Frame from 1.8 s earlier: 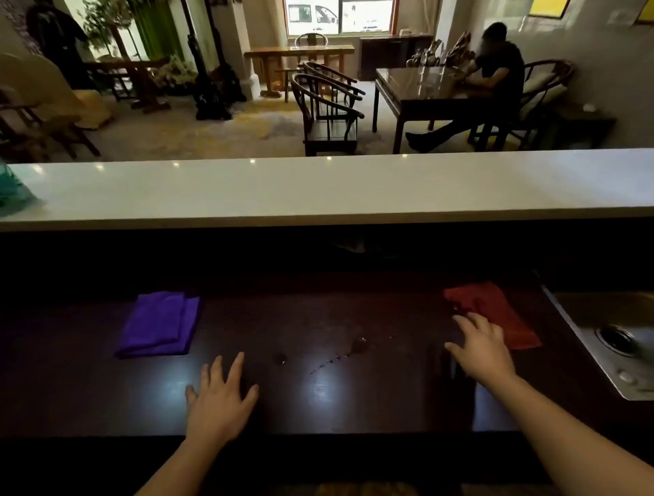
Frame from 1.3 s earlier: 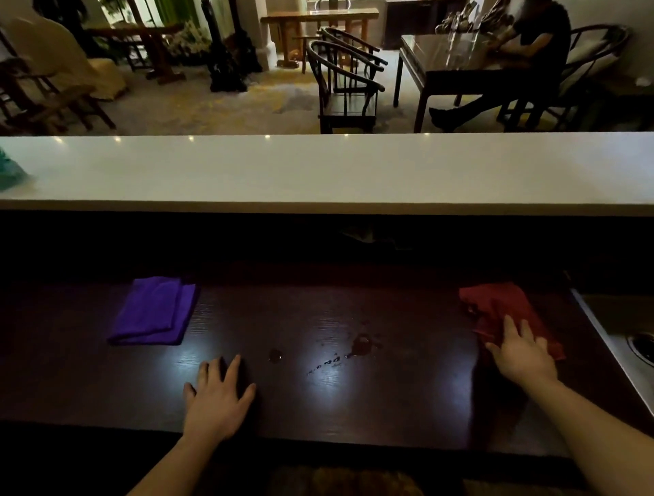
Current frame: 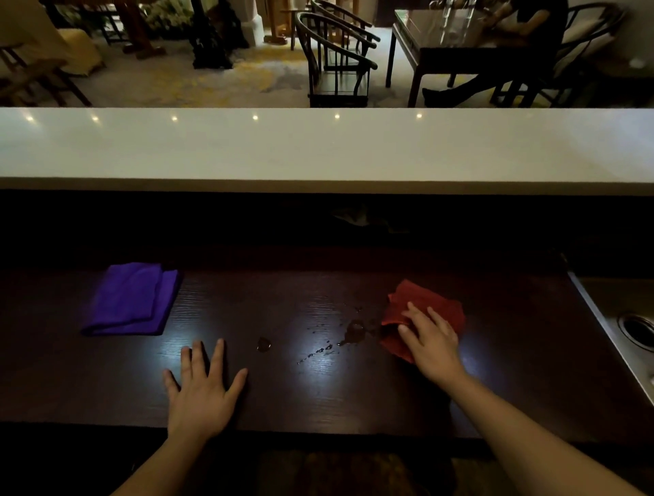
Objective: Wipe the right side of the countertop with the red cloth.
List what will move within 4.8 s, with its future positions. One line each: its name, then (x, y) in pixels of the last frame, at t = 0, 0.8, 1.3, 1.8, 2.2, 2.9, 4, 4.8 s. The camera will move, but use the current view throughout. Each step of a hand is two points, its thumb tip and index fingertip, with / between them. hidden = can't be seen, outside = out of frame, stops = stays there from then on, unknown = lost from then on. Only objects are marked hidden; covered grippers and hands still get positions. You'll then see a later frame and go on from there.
red cloth: (421, 319) (424, 323) (391, 350) (387, 341) (398, 330) (335, 367) (376, 315) (395, 347)
right hand: (401, 326)/(404, 306) (401, 337)/(408, 312) (367, 369)/(362, 347) (365, 349)/(376, 323) (386, 319)/(390, 303) (316, 386)/(314, 360) (356, 319)/(377, 293) (371, 358)/(371, 330)

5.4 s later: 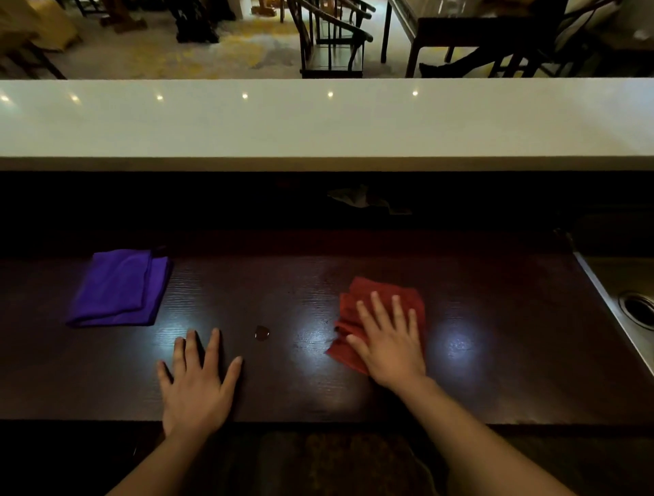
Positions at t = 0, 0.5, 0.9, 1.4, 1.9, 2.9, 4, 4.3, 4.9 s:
red cloth: (378, 323) (362, 276) (344, 298) (293, 319) (259, 350) (281, 325) (237, 359) (331, 313) (351, 334)
left hand: (235, 356)/(212, 330) (236, 357)/(212, 329) (234, 356)/(211, 330) (218, 359)/(212, 331) (168, 354)/(168, 325) stops
right hand: (349, 336)/(360, 303) (336, 276)/(343, 259) (332, 306)/(327, 288) (279, 332)/(275, 309) (231, 371)/(234, 342) (244, 336)/(257, 309) (211, 390)/(204, 358) (302, 325)/(311, 296) (334, 348)/(337, 324)

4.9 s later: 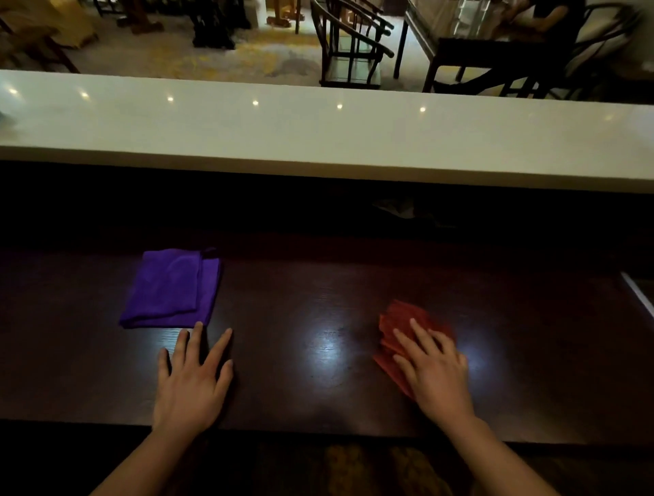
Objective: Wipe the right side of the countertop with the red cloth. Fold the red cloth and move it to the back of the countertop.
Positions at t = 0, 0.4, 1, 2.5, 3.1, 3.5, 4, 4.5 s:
red cloth: (414, 346) (442, 334) (501, 374) (333, 282) (387, 308) (341, 346) (443, 325) (469, 282)
left hand: (229, 361)/(225, 330) (263, 347)/(253, 323) (265, 342)/(254, 319) (260, 345)/(256, 328) stops
right hand: (396, 360)/(398, 335) (416, 332)/(429, 308) (479, 370)/(483, 347) (304, 287)/(312, 262) (361, 322)/(364, 295) (335, 370)/(325, 343) (437, 339)/(434, 319) (482, 261)/(471, 257)

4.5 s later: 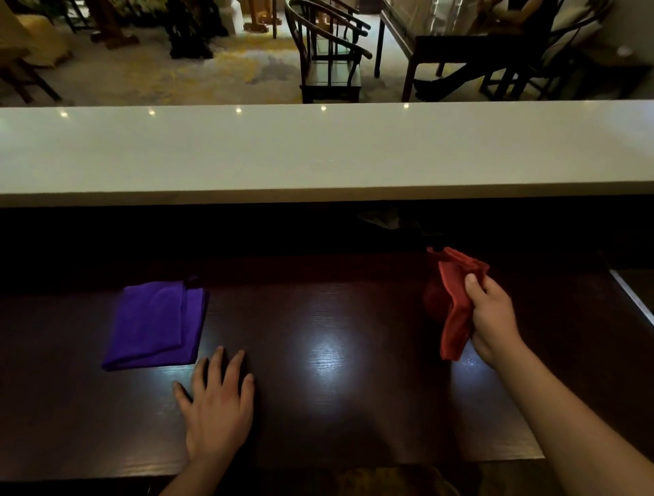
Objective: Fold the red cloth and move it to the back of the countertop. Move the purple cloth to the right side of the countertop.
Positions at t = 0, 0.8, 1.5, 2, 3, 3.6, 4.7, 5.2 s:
red cloth: (456, 299) (453, 305) (414, 309) (413, 311) (264, 273) (258, 272) stops
purple cloth: (155, 325) (155, 325) (155, 325) (155, 325) (155, 325) (152, 327) (239, 340) (383, 267)
left hand: (248, 379)/(240, 359) (248, 377)/(240, 356) (249, 382)/(239, 357) (250, 380)/(239, 357) (255, 388)/(248, 366) (249, 389)/(241, 372) (230, 388)/(207, 359) (245, 389)/(242, 366)
right hand: (468, 277)/(457, 271) (443, 301)/(464, 309) (451, 304)/(434, 301) (442, 296)/(442, 290) (269, 275)/(262, 261) (139, 339)/(130, 302) (230, 334)/(222, 328) (391, 253)/(380, 240)

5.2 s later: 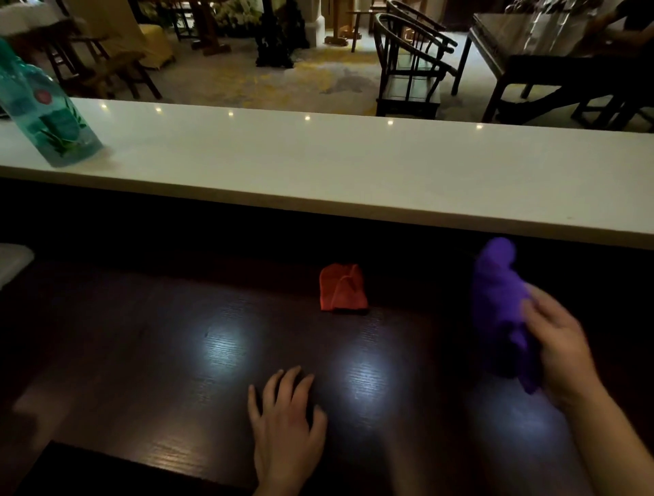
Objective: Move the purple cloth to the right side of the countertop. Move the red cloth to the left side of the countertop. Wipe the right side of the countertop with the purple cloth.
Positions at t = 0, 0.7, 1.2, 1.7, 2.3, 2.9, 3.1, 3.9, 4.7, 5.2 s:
red cloth: (342, 287) (337, 281) (235, 335) (244, 339) stops
purple cloth: (505, 313) (429, 339) (429, 339) (422, 335) (428, 357) (425, 313) (350, 354) (503, 400) (643, 468) (556, 459)
left hand: (320, 413)/(315, 385) (319, 411)/(315, 386) (316, 414)/(307, 389) (319, 411)/(312, 385) (318, 409)/(310, 387) (319, 407)/(312, 384) (312, 407)/(309, 385) (319, 407)/(313, 382) (324, 406)/(315, 376) (331, 405)/(314, 376)
right hand: (519, 298)/(512, 282) (330, 299)/(337, 282) (249, 357)/(243, 333) (379, 343)/(381, 307) (385, 393)/(383, 358) (388, 283)/(397, 285) (301, 350)/(311, 345) (461, 376)/(465, 355) (616, 423)/(626, 416) (499, 420)/(519, 415)

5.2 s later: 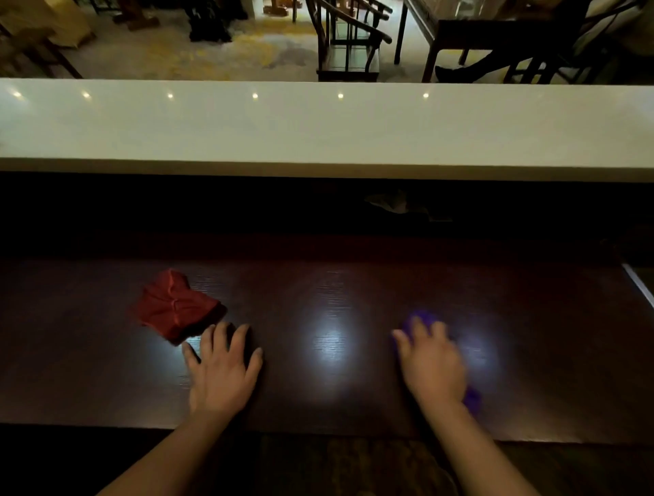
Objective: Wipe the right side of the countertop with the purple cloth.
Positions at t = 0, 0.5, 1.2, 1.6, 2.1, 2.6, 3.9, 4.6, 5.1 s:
purple cloth: (434, 358) (319, 327) (330, 363) (424, 335) (489, 331) (534, 333) (584, 382) (610, 389) (408, 300)
left hand: (256, 350)/(242, 330) (229, 371)/(226, 341) (235, 373)/(237, 349) (349, 356)/(346, 323) (353, 352)/(350, 319) (353, 351)/(348, 320) (354, 354)/(348, 322) (355, 351)/(350, 317) (356, 351)/(353, 320)
right hand: (397, 338)/(415, 332) (290, 314)/(304, 311) (298, 354)/(309, 341) (396, 310)/(408, 304) (454, 311)/(465, 311) (526, 303)/(538, 310) (563, 349)/(569, 343) (599, 348)/(615, 354) (374, 291)/(383, 287)

